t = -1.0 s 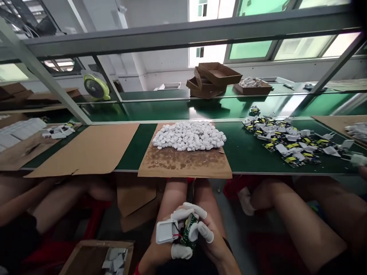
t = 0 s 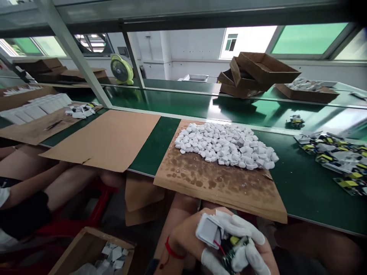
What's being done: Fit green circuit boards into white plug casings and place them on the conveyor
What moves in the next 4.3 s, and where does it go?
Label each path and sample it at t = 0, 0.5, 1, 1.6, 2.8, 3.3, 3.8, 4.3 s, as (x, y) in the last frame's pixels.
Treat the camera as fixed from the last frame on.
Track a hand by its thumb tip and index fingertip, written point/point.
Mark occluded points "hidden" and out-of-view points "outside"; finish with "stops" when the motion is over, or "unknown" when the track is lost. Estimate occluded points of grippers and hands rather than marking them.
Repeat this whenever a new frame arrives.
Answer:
green circuit board with white plug: (225, 244) (210, 223) (209, 239) (211, 241) (224, 236) (224, 233) (235, 198) (245, 165)
small white pad: (239, 258) (221, 234) (223, 253) (224, 253) (230, 236) (232, 236) hidden hidden
left hand: outside/(244, 237) (221, 272)/(230, 220) outside/(228, 234) outside/(227, 246) (214, 211)/(223, 207) (219, 211)/(224, 210) unknown
right hand: (241, 237)/(231, 215) (222, 234)/(216, 207) (218, 250)/(218, 222) (220, 254)/(215, 216) (243, 233)/(228, 206) (250, 228)/(235, 212) unknown

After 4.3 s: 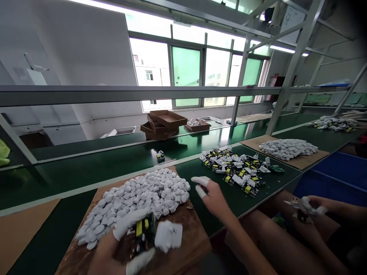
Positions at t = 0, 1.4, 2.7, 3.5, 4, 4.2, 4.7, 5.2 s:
green circuit board with white plug: (150, 234) (130, 184) (124, 189) (132, 185) (135, 186) (164, 157) (133, 144) (133, 144)
small white pad: hidden (155, 185) (150, 193) (154, 187) hidden hidden hidden hidden
left hand: (150, 236)/(143, 207) (146, 204)/(152, 169) (142, 218)/(155, 169) (148, 207)/(149, 169) (144, 191)/(153, 169) (140, 180)/(145, 169) (141, 176)/(143, 173) (145, 177)/(146, 176)
right hand: (196, 187)/(191, 182) (156, 187)/(153, 182) (156, 195)/(147, 192) (153, 186)/(150, 183) (154, 195)/(154, 185) (186, 161)/(189, 159) (175, 152)/(175, 151) (206, 167)/(208, 163)

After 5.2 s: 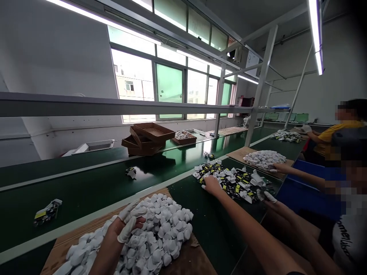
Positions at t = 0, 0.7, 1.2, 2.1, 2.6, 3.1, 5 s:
green circuit board with white plug: hidden (197, 185) (136, 210) (122, 211) (136, 215) (139, 217) (138, 248)
small white pad: hidden hidden hidden hidden (149, 217) (152, 217) (151, 245)
left hand: (138, 213)/(137, 210) (139, 214)/(138, 210) (131, 211)/(139, 205) (119, 215)/(124, 202) (139, 225)/(140, 202) (148, 231)/(143, 210) unknown
right hand: (201, 185)/(202, 181) (192, 182)/(193, 179) (139, 220)/(136, 208) (173, 217)/(165, 222) (150, 219)/(147, 213) (151, 215)/(149, 201) (151, 236)/(139, 230)

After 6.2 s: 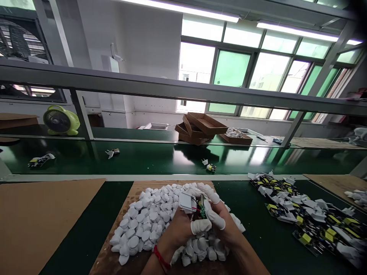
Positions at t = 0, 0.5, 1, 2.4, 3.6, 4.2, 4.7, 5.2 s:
green circuit board with white plug: (196, 207) (197, 204) (165, 179) (186, 192) (202, 230) (208, 233) (202, 237) (210, 236)
small white pad: (208, 209) (207, 208) (173, 182) hidden hidden hidden hidden hidden
small white pad: hidden hidden hidden hidden (207, 219) (213, 228) (213, 234) (215, 233)
left hand: (217, 228)/(213, 194) (214, 222)/(211, 193) (172, 180)/(173, 173) (193, 208)/(188, 175) (200, 259)/(198, 181) (199, 270)/(201, 185) outside/(204, 185) outside/(205, 186)
right hand: (209, 212)/(198, 186) (208, 205)/(196, 184) (208, 204)/(198, 197) (207, 200)/(200, 197) (213, 222)/(203, 210) (217, 239)/(207, 223) (221, 249)/(207, 230) (222, 238)/(201, 220)

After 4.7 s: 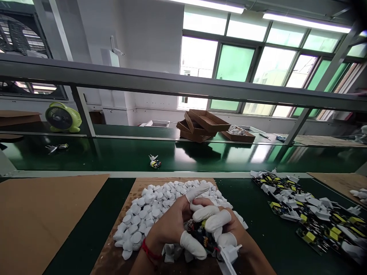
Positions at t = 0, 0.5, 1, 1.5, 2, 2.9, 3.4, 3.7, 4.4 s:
green circuit board with white plug: (208, 237) (216, 236) (215, 232) (207, 213) (156, 171) (161, 161) stops
green circuit board with white plug: hidden hidden hidden hidden hidden hidden (272, 213) (260, 199) (186, 184)
small white pad: (217, 232) (218, 231) (214, 225) hidden hidden hidden hidden hidden hidden
left hand: (204, 274)/(206, 183) outside/(208, 184) (205, 262)/(204, 182) (198, 225)/(198, 179) (152, 178)/(154, 170) (170, 180)/(168, 169) (178, 182)/(175, 172) (182, 186)/(180, 175) (183, 182)/(192, 186)
right hand: (226, 248)/(211, 228) (227, 236)/(205, 217) (221, 218)/(203, 207) (212, 196)/(205, 197) (220, 184)/(209, 186) (259, 193)/(257, 187) (262, 211)/(262, 205) (259, 205)/(249, 192) (196, 198)/(193, 190)

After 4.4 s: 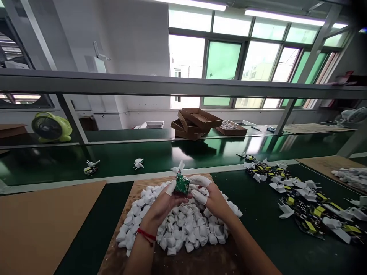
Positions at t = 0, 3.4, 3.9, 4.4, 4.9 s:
green circuit board with white plug: (182, 182) hidden (177, 197) (178, 233) (191, 213)
right hand: (192, 193)/(189, 186) (199, 191)/(201, 187) (202, 208)/(200, 205) (217, 235)/(216, 210) (202, 205)/(204, 200)

